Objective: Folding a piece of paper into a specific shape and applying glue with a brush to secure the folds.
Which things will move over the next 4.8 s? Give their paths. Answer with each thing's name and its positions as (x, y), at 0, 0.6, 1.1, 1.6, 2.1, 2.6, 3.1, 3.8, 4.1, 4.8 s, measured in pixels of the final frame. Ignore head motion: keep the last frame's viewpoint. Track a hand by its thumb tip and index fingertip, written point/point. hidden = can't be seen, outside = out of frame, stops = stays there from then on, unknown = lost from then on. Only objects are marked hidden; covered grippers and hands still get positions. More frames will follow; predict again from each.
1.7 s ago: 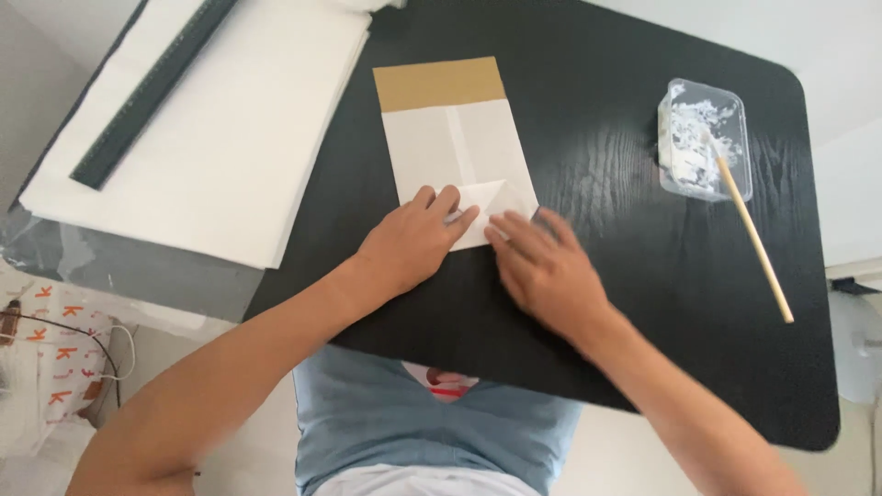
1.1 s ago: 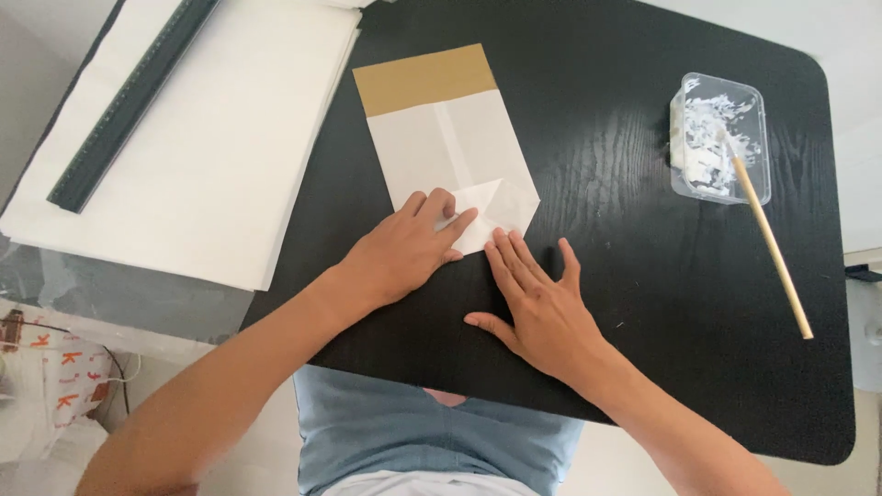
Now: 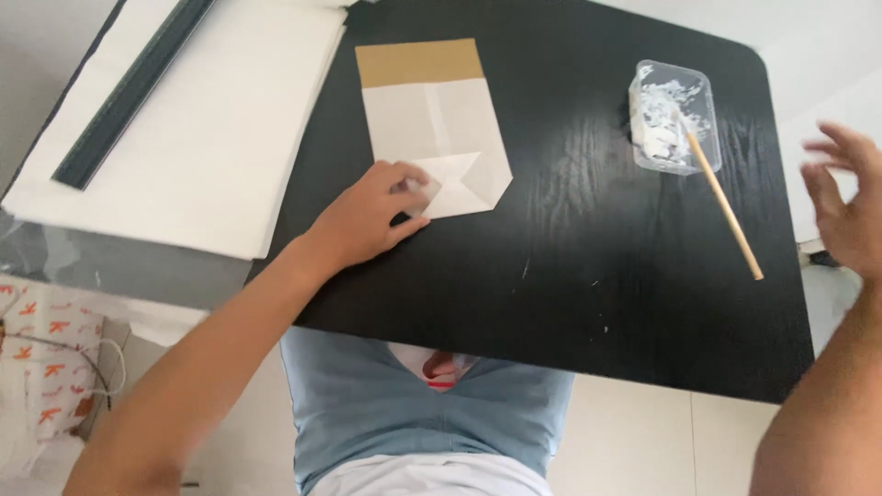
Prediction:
folded white paper bag with brown band: (436, 131) (438, 129) (440, 121) (438, 121) (440, 116) (440, 114) (444, 102) (444, 86) stops
wooden glue brush: (721, 197) (804, 153) (787, 123) (775, 127) (777, 134) (782, 137) (783, 128) (674, 151) (662, 153) (653, 153)
left hand: (425, 220)/(426, 207) (430, 223)/(431, 221) (429, 221)/(432, 217) (429, 223)/(433, 214) (429, 217)/(435, 210) (432, 224)/(445, 214) (442, 225)/(453, 198) (472, 216)/(478, 185) stops
right hand: (796, 166)/(809, 129) (774, 141)/(764, 142) (773, 115)/(766, 117) (770, 117)/(760, 123) (789, 125)/(770, 137) (794, 130)/(766, 141) (814, 132)/(790, 140) (686, 139)/(666, 155) (666, 144)/(651, 155) (651, 145)/(634, 158)

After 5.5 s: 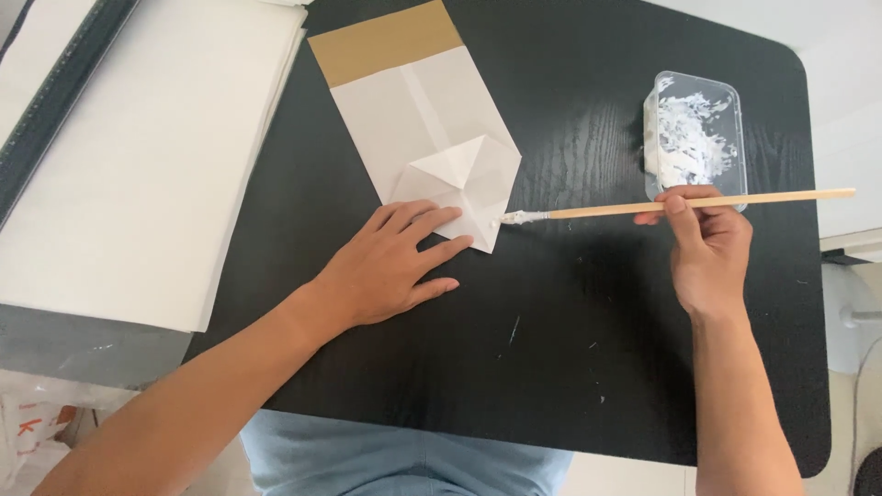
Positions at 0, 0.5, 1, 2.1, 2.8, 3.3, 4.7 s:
wooden glue brush: (678, 205) (682, 204) (671, 209) (812, 184) (827, 180) (839, 201) (840, 177)
right hand: (672, 195)/(648, 210) (674, 194)/(652, 208) (662, 198)/(636, 215) (835, 177)/(820, 186) (835, 187)/(833, 180) (819, 184)/(807, 182) outside/(861, 194)

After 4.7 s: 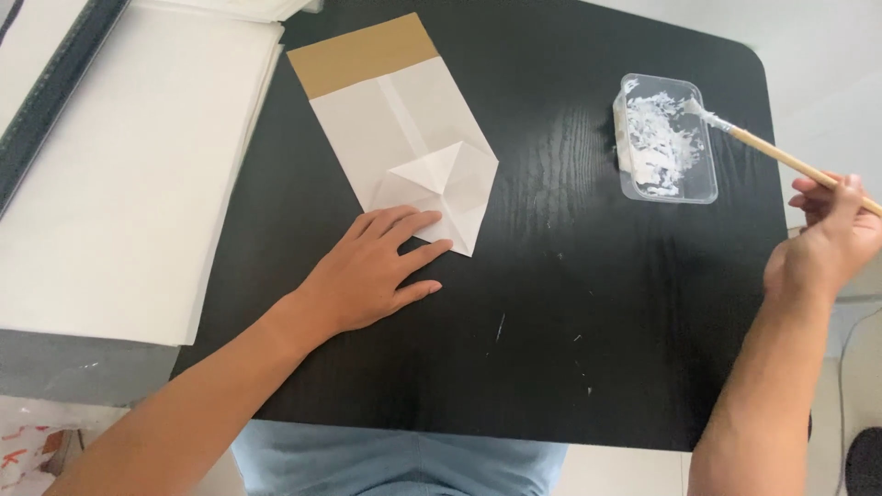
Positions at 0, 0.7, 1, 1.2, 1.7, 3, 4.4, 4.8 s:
wooden glue brush: (799, 167) (668, 205) (645, 214) (645, 215) (649, 211) (616, 236) (640, 244) (639, 248)
left hand: (436, 285)/(445, 246) (437, 283)/(441, 239) (437, 284)/(441, 238) (436, 284)/(441, 239) (437, 283)/(442, 239) (394, 253)/(427, 231) stops
right hand: (854, 180)/(819, 181) (676, 198)/(666, 199) (642, 210)/(637, 209) (637, 213)/(631, 211) (637, 208)/(631, 208) (597, 234)/(588, 228) (605, 240)/(601, 241) (608, 244)/(603, 245)

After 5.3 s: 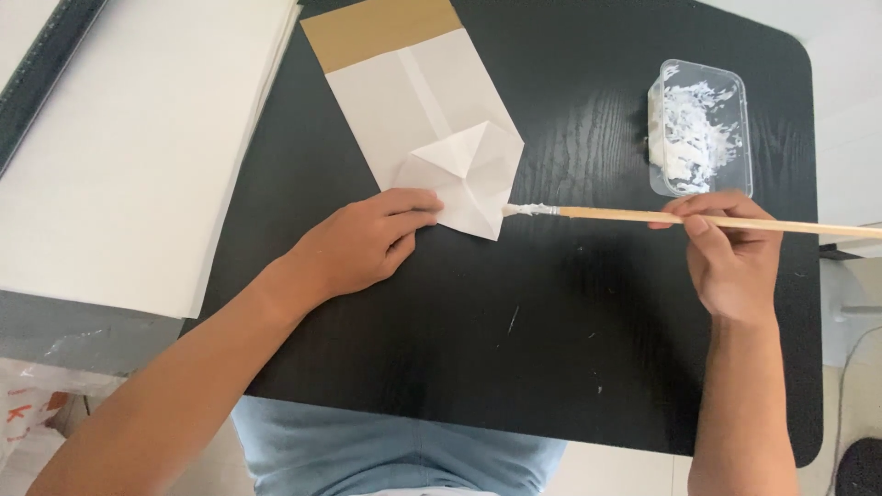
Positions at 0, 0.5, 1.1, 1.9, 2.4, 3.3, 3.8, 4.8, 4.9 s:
wooden glue brush: (697, 220) (694, 228) (697, 232) (693, 237) (694, 228) (661, 241) (670, 245) (716, 229) (688, 254)
left hand: (410, 231)/(436, 220) (410, 231)/(435, 221) (411, 230)/(435, 221) (410, 231)/(435, 220) (411, 232)/(437, 220) (401, 224)/(439, 216) (396, 223)/(441, 212) (423, 247)/(441, 203) (421, 246)/(442, 202)
right hand: (686, 216)/(682, 214) (663, 224)/(663, 223) (659, 227)/(659, 224) (658, 233)/(656, 230) (677, 222)/(678, 219) (609, 239)/(613, 237) (621, 238)/(624, 238) (742, 225)/(745, 240) (660, 248)/(660, 252)

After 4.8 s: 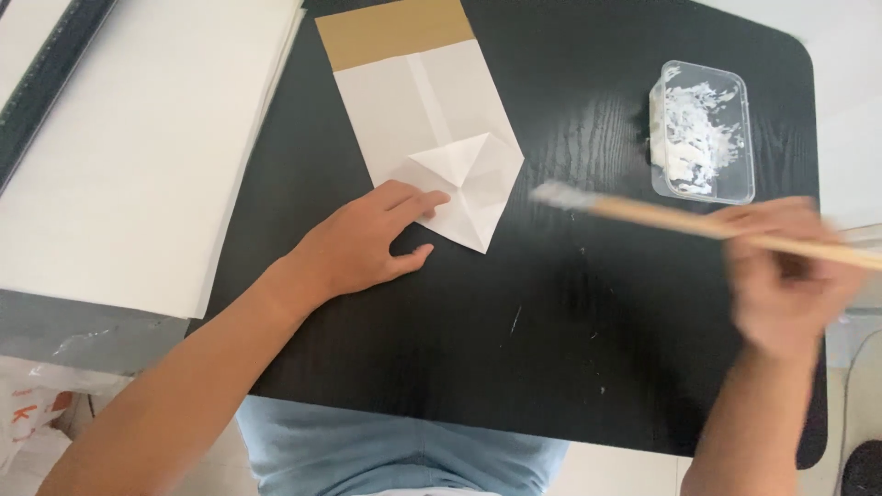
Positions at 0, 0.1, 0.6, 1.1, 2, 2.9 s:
folded white paper bag with brown band: (422, 117) (421, 116) (422, 116) (423, 115) (422, 129) (417, 147)
wooden glue brush: (717, 229) (688, 253) (642, 261) (683, 267) (746, 213) (724, 239)
left hand: (425, 248)/(443, 204) (423, 246)/(443, 202) (422, 245)/(445, 199) (422, 244)/(446, 198) (443, 265)/(454, 213) (447, 270)/(448, 227)
right hand: (742, 225)/(746, 239) (660, 248)/(661, 252) (591, 254)/(590, 256) (619, 259)/(621, 261) (772, 232)/(744, 194) (598, 239)/(594, 204)

